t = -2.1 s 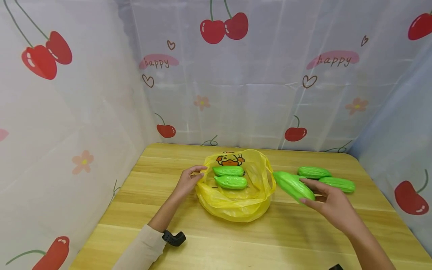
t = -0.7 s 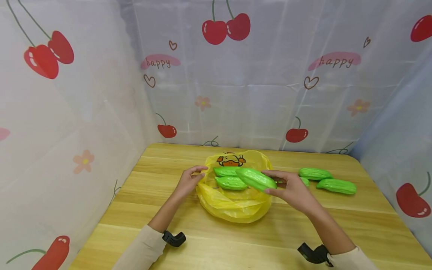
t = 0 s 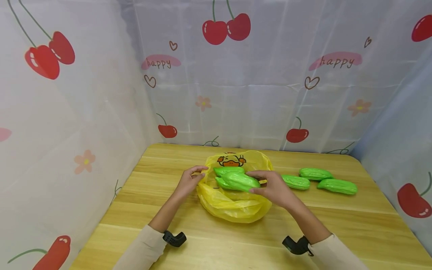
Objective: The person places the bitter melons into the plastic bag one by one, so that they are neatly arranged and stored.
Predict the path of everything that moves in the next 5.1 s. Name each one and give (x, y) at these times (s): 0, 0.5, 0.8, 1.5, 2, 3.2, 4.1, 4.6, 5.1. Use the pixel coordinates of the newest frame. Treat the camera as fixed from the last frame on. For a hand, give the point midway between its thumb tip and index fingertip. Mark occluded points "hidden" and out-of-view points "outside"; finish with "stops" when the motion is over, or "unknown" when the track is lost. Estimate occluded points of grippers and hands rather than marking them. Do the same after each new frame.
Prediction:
green bitter melon: (241, 181) (236, 184) (235, 186) (234, 190) stops
right hand: (250, 182) (245, 184) (244, 186) (241, 191) (241, 192) (243, 193) (257, 174) (283, 165) (312, 165)

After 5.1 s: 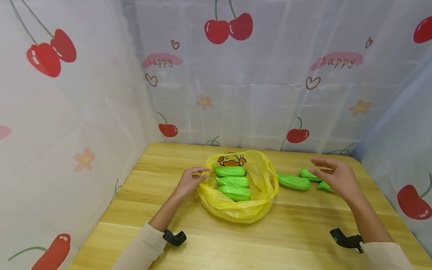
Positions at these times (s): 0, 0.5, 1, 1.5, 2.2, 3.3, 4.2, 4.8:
green bitter melon: (327, 187) (327, 187) (327, 187) (338, 186) (336, 189) (331, 185) (315, 181) (299, 182)
right hand: (312, 165) (333, 171) (343, 178) (343, 185) (343, 191) (335, 187) (319, 183) (300, 183)

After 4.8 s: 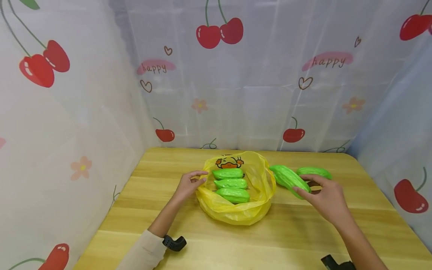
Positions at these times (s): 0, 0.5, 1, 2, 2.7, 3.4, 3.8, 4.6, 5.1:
green bitter melon: (291, 180) (272, 176) (260, 173) (247, 171) (243, 173) (233, 169) (231, 170) stops
right hand: (297, 182) (278, 178) (266, 174) (251, 175) (248, 176) (240, 168) (238, 169) stops

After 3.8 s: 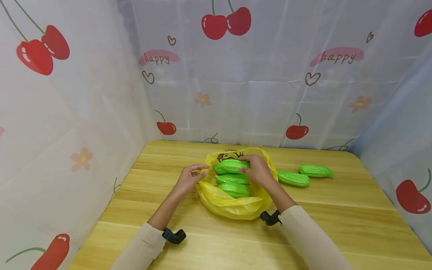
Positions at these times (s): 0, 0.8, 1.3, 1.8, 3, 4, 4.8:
right hand: (240, 165) (238, 166) (238, 166) (238, 165) (268, 161) (293, 163) (301, 170)

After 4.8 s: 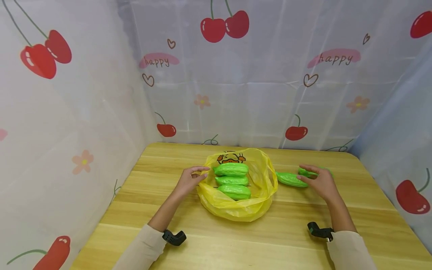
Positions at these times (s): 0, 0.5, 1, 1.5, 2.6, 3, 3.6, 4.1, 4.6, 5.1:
green bitter melon: (292, 179) (293, 180) (293, 179) (293, 179) (297, 167) (294, 163) (283, 164) (273, 167) (261, 169) (252, 170)
right hand: (301, 170) (301, 174) (300, 176) (299, 179) (305, 169) (303, 166) (291, 167) (281, 169) (271, 171) (261, 172)

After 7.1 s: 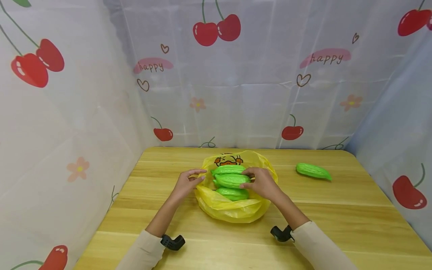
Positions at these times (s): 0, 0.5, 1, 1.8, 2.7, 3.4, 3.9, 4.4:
right hand: (242, 180) (242, 179) (243, 179) (246, 176) (280, 160) (313, 165) (323, 171) (321, 170)

